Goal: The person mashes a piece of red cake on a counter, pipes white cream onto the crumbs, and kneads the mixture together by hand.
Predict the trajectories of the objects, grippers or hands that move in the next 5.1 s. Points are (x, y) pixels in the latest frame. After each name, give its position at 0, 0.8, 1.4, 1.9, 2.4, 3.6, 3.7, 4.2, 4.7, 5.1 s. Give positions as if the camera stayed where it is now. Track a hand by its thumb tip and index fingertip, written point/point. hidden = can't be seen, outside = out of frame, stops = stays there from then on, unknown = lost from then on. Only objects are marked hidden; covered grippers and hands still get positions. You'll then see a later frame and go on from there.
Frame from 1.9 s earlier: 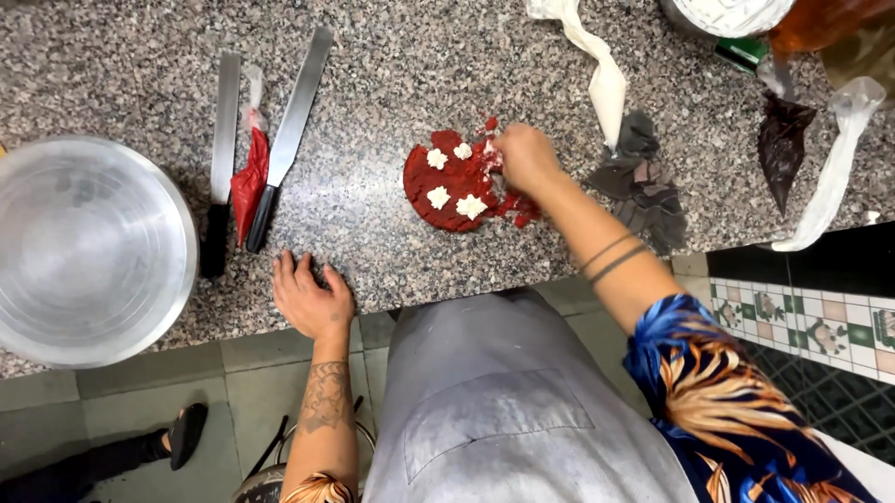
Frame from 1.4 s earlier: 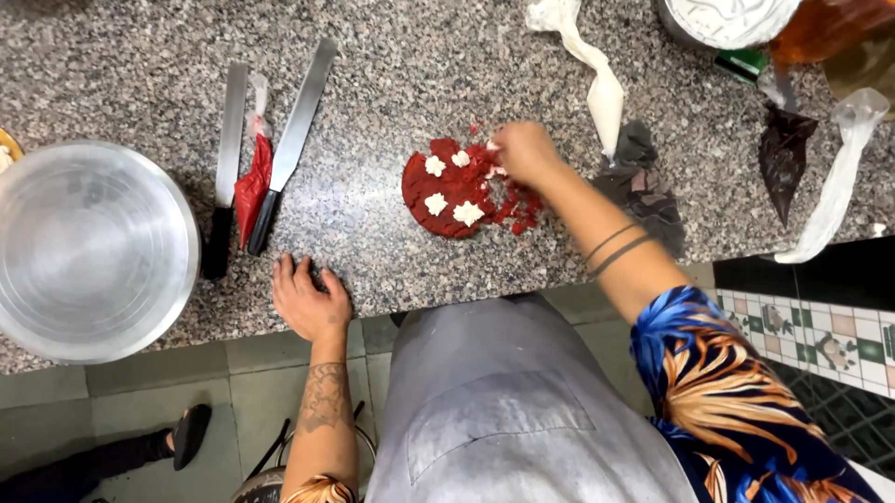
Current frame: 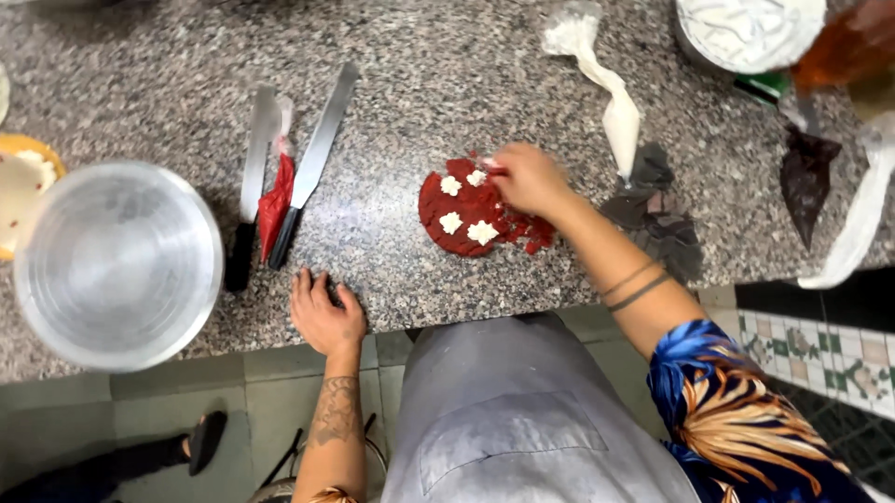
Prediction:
right hand: (495, 180)/(494, 168) (530, 210)/(536, 177) (499, 221)/(509, 199) (497, 212)/(511, 188) (507, 197)/(515, 185) (498, 207)/(518, 171) (498, 237)/(509, 196) (471, 224)/(476, 181) (468, 200)/(452, 196) (464, 210)/(452, 189)

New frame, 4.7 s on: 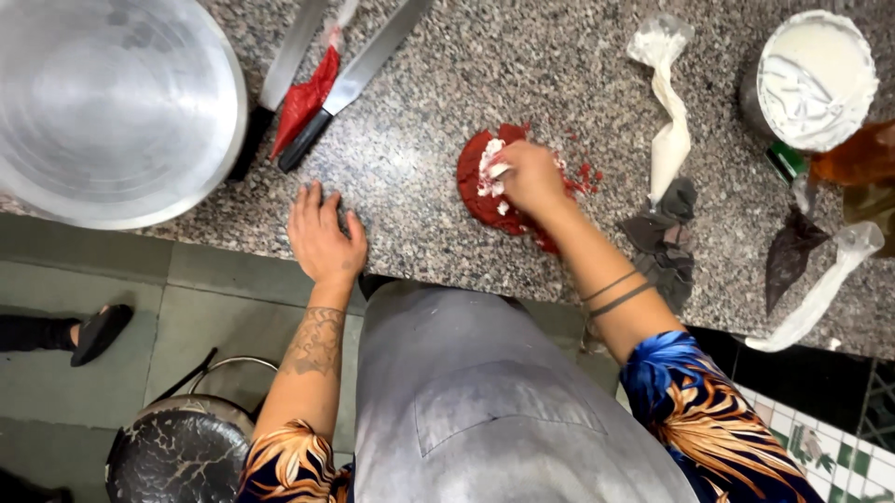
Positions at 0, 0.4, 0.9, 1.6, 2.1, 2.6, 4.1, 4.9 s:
red cake: (503, 182) (507, 178) (521, 175) (516, 176) (520, 180) (504, 178) stops
right hand: (505, 171)/(491, 162) (494, 180)/(491, 155) (465, 180)/(475, 142) (490, 201)/(490, 178) (463, 203)/(468, 166) (490, 190)/(517, 141) (526, 148)/(530, 138) (532, 175)/(527, 175)

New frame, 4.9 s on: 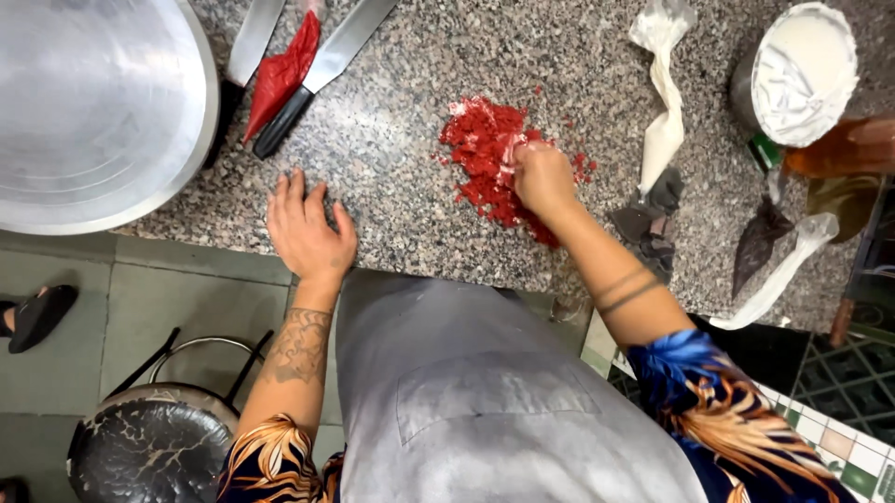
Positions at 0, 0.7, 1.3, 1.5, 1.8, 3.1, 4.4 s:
red cake: (498, 162) (513, 159) (511, 146) (513, 163) (506, 178) (568, 176) (600, 203)
piping bag of white cream: (667, 112) (667, 112) (667, 112) (667, 112) (667, 112) (667, 112) (504, 93)
left hand: (336, 203)/(321, 184) (337, 206)/(326, 187) (335, 203)/(327, 186) (336, 209)/(328, 192) (336, 207)/(328, 191) (373, 197)/(360, 177) (548, 80)/(550, 97)
right hand: (524, 165)/(519, 164) (438, 134)/(450, 108) (470, 162)/(467, 149) (452, 148)/(470, 144) (504, 129)/(524, 122) (543, 178)/(550, 169) (555, 240)/(561, 225)

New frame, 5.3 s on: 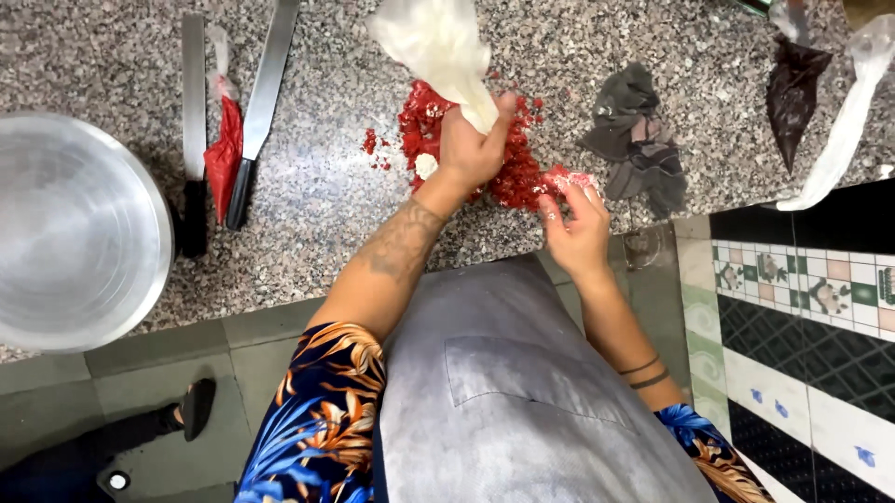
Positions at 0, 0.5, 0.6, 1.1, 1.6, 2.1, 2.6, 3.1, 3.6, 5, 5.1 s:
red cake: (468, 144) (468, 144) (468, 144) (468, 144) (468, 144) (449, 132) (425, 115) (378, 142) (407, 150) (393, 160) (407, 159)
piping bag of white cream: (468, 98) (421, 27) (434, 24) (460, 13) outside outside outside stops
left hand: (511, 97)/(502, 129) outside/(458, 12) (478, 7)/(475, 38) outside/(507, 27) outside outside (312, 170)/(310, 163) (254, 279)/(251, 274) (220, 326)/(225, 329) (208, 314)/(238, 317) (211, 314)/(241, 316)
right hand: (545, 199)/(551, 179) (559, 189)/(564, 168) (561, 189)/(566, 170) (581, 192)/(585, 176) (538, 214)/(552, 180) (459, 199)/(467, 153) (475, 194)/(456, 172) (438, 131)/(446, 103) (435, 126)/(445, 100) (440, 140)/(431, 127) (448, 133)/(457, 101)

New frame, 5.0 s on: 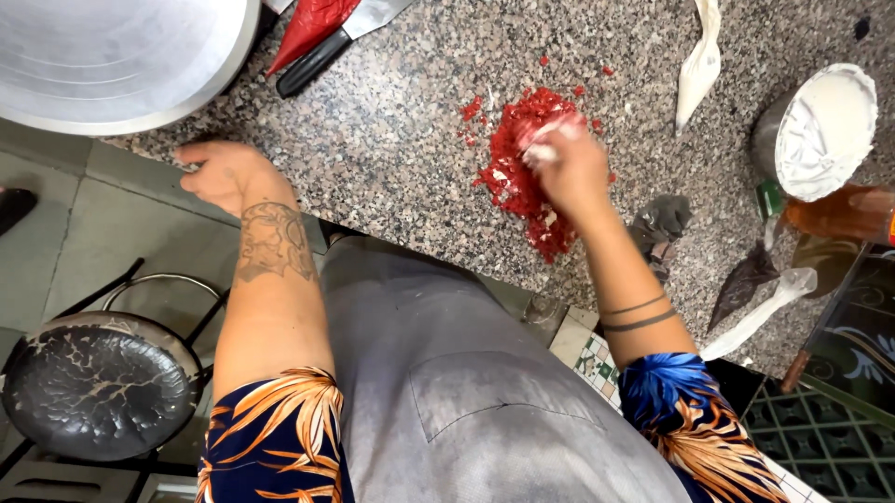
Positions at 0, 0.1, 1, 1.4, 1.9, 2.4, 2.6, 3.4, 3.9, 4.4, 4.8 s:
red cake: (529, 162) (533, 166) (537, 155) (537, 160) (541, 164) (536, 176) (545, 154) (540, 159) (542, 162) (536, 170) (542, 165)
right hand: (535, 156)/(536, 139) (545, 155)/(570, 135) (534, 173)/(519, 148) (541, 192)/(591, 129) (569, 172)/(564, 145) (497, 157)/(562, 92) (488, 174)/(497, 132) (554, 192)/(571, 145) (543, 163)/(546, 148) (581, 173)/(588, 139) (571, 198)/(592, 175)

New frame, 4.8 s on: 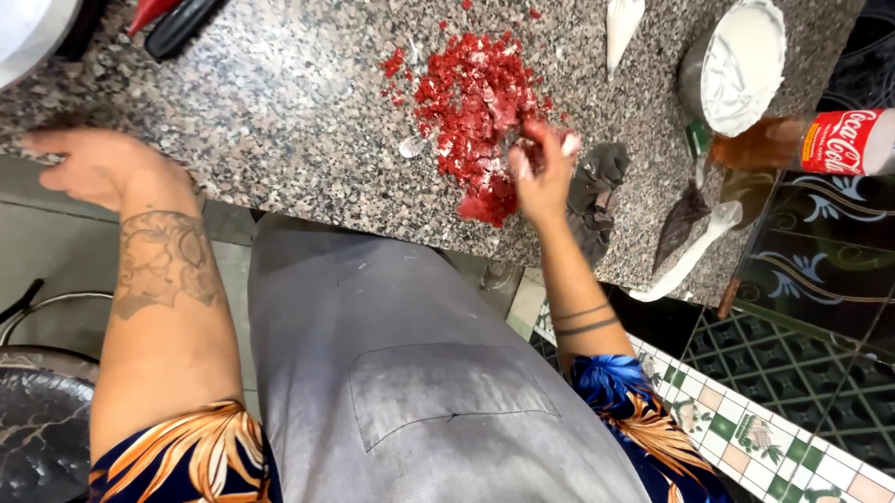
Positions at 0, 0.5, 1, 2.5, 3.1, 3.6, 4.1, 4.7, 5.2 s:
red cake: (475, 119) (479, 103) (449, 95) (473, 74) (478, 69) (464, 66) (459, 83) (462, 63) (479, 45)
left hand: (23, 145)/(57, 155) (19, 150)/(43, 175) (33, 165)/(60, 192) (24, 136)/(55, 155) outside outside outside outside/(31, 151) outside
right hand: (510, 153)/(529, 127) (481, 132)/(558, 97) (404, 108)/(403, 47) (471, 44)/(485, 30) (494, 131)/(530, 108) outside (422, 128)/(430, 91) (444, 73)/(455, 64) (485, 19)/(501, 12)

